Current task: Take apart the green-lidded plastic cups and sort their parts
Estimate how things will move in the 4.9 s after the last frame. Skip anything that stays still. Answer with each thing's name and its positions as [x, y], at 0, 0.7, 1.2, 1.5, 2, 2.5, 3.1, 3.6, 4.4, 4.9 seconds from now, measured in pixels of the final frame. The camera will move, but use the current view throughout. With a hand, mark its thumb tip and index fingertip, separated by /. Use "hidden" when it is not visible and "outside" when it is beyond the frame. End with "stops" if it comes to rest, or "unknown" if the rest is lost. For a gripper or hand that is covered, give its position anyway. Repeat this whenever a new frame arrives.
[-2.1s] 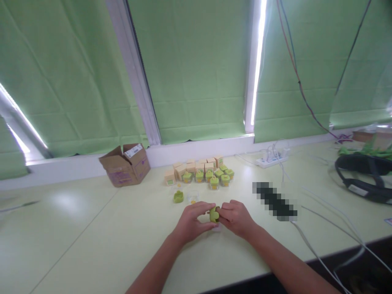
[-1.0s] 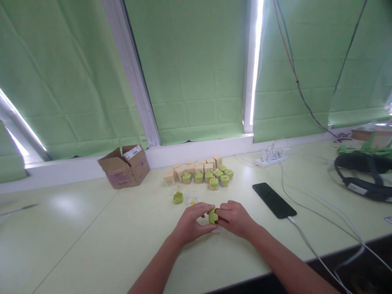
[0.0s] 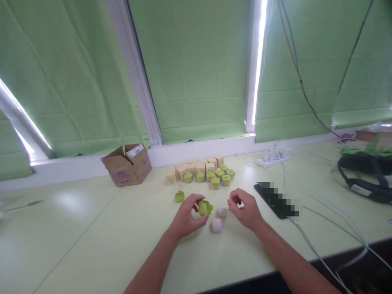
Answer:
green plastic lid: [205, 207] [195, 209] [187, 207] [182, 204] stops
green plastic lid: [215, 180] [215, 180] [215, 180] [215, 180] [215, 180] [215, 180] [213, 183] [212, 188] [205, 210] [202, 210]
clear plastic cup: [215, 186] [215, 186] [215, 186] [215, 186] [215, 186] [215, 186] [214, 189] [212, 194] [196, 216] [195, 213]
small yellow ring pin: [231, 198] [231, 207] [231, 208] [230, 208] [230, 208] [230, 209] [230, 209] [230, 209] hidden hidden
left hand: [205, 215]/[206, 201] [196, 214]/[195, 210] [188, 212]/[186, 210] [184, 208]/[182, 205] [186, 203]/[182, 199] [200, 214]/[200, 220] [200, 217]/[200, 222] [200, 218]/[200, 222] [207, 224]/[206, 206] [201, 222]/[204, 205]
right hand: [231, 202]/[232, 204] [235, 206]/[236, 207] [236, 209]/[235, 210] [234, 206]/[235, 209] [231, 204]/[234, 208] [224, 200]/[229, 207] [215, 188]/[216, 176] [213, 193]/[215, 185] [205, 222]/[205, 210] [209, 211]/[208, 209]

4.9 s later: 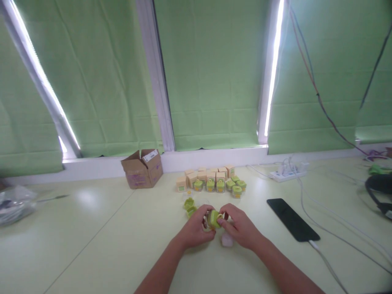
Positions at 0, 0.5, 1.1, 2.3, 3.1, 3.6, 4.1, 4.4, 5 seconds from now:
green plastic lid: [215, 219] [216, 220] [216, 219] [221, 212] [222, 211] [221, 218] [223, 220] [226, 222] [218, 218]
clear plastic cup: [208, 221] [208, 222] [208, 223] [206, 221] [205, 216] [203, 214] [207, 224] stops
white cylindrical insert: hidden hidden hidden [216, 214] [218, 215] [217, 223] [220, 227] [223, 229] [218, 220]
small yellow ring pin: [222, 216] [221, 215] [221, 215] [227, 207] [228, 206] [226, 211] hidden hidden hidden
left hand: [212, 232]/[216, 214] [217, 232]/[216, 213] [216, 232]/[216, 215] [209, 231]/[212, 218] [206, 224]/[207, 208] [205, 221]/[206, 205] [214, 226]/[220, 210] [216, 228]/[225, 214] [215, 231]/[218, 214]
right hand: [221, 221]/[220, 219] [222, 218]/[220, 220] [223, 218]/[220, 220] [227, 209]/[227, 215] [228, 206]/[229, 214] [225, 211]/[227, 217] [224, 212]/[225, 218] [224, 214]/[223, 220] [225, 208]/[223, 217]

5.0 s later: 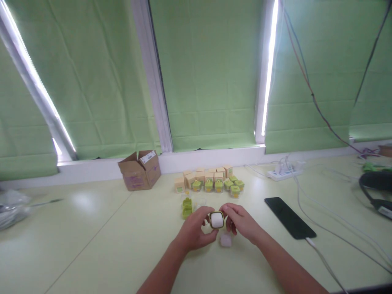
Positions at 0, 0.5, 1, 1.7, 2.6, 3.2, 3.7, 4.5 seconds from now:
green plastic lid: [216, 219] [211, 219] [212, 216] [212, 216] [211, 218] [208, 214] stops
white cylindrical insert: [216, 220] [218, 218] [218, 218] [217, 221] [218, 218] [223, 209] [222, 217] [219, 228]
left hand: [213, 231]/[216, 215] [213, 229]/[216, 214] [213, 221]/[216, 212] [212, 222]/[217, 215] [212, 227]/[216, 209] [209, 223]/[209, 206] stops
right hand: [223, 209]/[222, 218] [217, 229]/[213, 213] [217, 227]/[213, 216] [217, 230]/[212, 217] [218, 226]/[214, 215] [224, 215]/[221, 206] [222, 222]/[222, 214] [222, 219]/[220, 221]

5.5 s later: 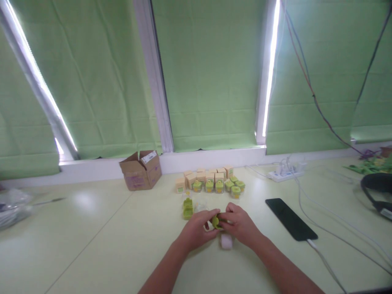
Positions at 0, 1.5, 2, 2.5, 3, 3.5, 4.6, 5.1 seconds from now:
green plastic lid: [215, 221] [216, 221] [217, 221] [216, 221] [216, 221] [216, 220] [202, 221] [199, 215]
small yellow ring pin: hidden hidden hidden hidden hidden [221, 217] [242, 215] [241, 218]
left hand: [217, 231]/[220, 212] [220, 231]/[221, 212] [221, 230]/[221, 212] [220, 230]/[222, 212] [218, 231]/[221, 212] [217, 230]/[220, 216] [201, 227]/[204, 217] [200, 220]/[200, 212]
right hand: [221, 222]/[220, 224] [220, 220]/[222, 224] [221, 221]/[222, 224] [221, 219]/[223, 223] [222, 220]/[222, 222] [226, 221]/[225, 221] [243, 216]/[240, 221] [241, 219]/[239, 223]

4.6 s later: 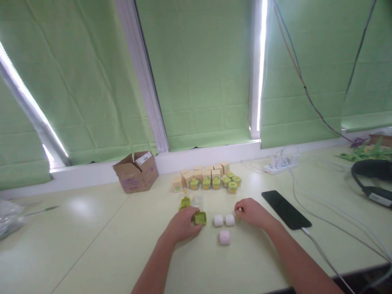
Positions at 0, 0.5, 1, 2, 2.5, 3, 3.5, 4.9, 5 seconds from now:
green plastic lid: [232, 185] [232, 185] [232, 185] [232, 185] [231, 186] [218, 195] [211, 208] [213, 204] [214, 203]
clear plastic cup: [232, 190] [232, 190] [232, 190] [232, 190] [231, 192] [218, 200] [204, 214] stops
left hand: [200, 225]/[201, 215] [198, 218]/[198, 210] [201, 213]/[200, 211] [207, 223]/[207, 228] [207, 222]/[207, 227] [209, 218]/[206, 206] stops
right hand: [240, 211]/[238, 215] [238, 213]/[237, 217] [235, 206]/[238, 213] [229, 197]/[238, 190] [229, 190]/[236, 185] [216, 199]/[218, 189] [208, 216]/[212, 206] [219, 199]/[216, 203] [220, 198]/[217, 202]

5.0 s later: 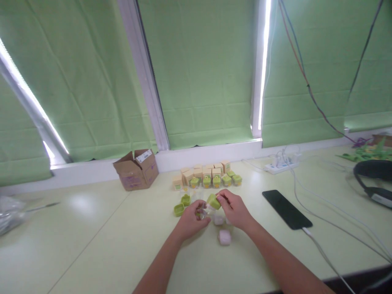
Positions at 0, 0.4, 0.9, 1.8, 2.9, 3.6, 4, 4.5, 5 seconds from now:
green plastic lid: [214, 202] [216, 198] [216, 198] [214, 204] [209, 212] [205, 208] [204, 207] [205, 211] [206, 211]
clear plastic cup: [203, 214] [200, 212] [199, 209] [201, 208] [197, 198] stops
left hand: [208, 218]/[207, 206] [203, 217]/[203, 204] [202, 216]/[200, 203] [205, 216]/[207, 199] [210, 222]/[212, 206] [209, 210]/[211, 204] [207, 212]/[211, 205] [205, 217]/[212, 213] [206, 216]/[212, 212]
right hand: [220, 197]/[217, 201] [222, 194]/[220, 200] [222, 194]/[220, 200] [219, 197]/[219, 203] [215, 205]/[213, 203] [211, 217]/[207, 208] [211, 219]/[206, 207] [212, 222]/[208, 213] [213, 220]/[209, 211]

